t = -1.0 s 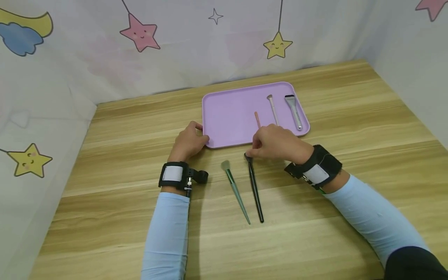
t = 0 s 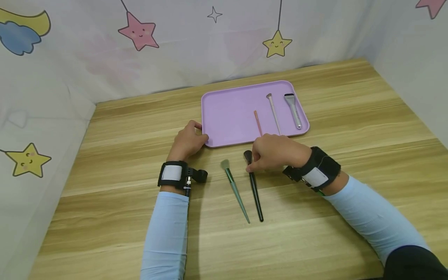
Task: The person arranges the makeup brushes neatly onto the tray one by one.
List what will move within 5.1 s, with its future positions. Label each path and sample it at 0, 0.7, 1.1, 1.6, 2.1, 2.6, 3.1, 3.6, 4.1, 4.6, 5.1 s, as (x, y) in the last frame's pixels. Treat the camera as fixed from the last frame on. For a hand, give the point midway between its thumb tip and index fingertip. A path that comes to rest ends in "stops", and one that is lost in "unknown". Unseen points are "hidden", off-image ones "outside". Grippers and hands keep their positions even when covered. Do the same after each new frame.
black makeup brush: (254, 187) (254, 187) (254, 187) (258, 179) (251, 170) (247, 155) (248, 149) (248, 146) (248, 143) (248, 140) (248, 135)
right hand: (251, 170) (250, 177) (251, 181) (254, 175) (248, 170) (242, 154) (243, 149) (242, 146) (243, 143) (244, 140) (243, 136)

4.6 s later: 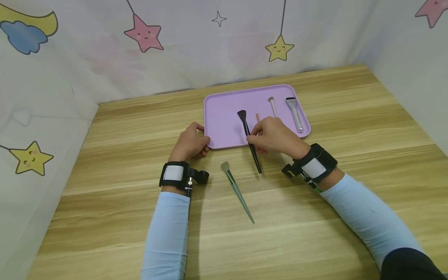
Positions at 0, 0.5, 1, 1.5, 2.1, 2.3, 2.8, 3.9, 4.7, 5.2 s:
black makeup brush: (250, 142) (250, 137) (249, 135) (249, 132) (248, 129) (248, 127) (246, 125) (237, 120) stops
right hand: (246, 142) (246, 138) (244, 136) (244, 132) (243, 128) (243, 127) (241, 125) (237, 121) (238, 124) (229, 130)

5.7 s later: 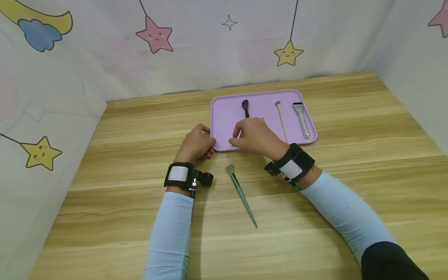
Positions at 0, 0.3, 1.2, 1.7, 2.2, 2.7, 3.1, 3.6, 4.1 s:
green makeup brush: (242, 195) (242, 195) (242, 195) (242, 195) (242, 195) (242, 195) (242, 195) (243, 192) (244, 182)
right hand: (229, 141) (228, 147) (230, 159) (231, 165) (233, 171) (235, 179) (237, 185) (238, 186) (239, 179)

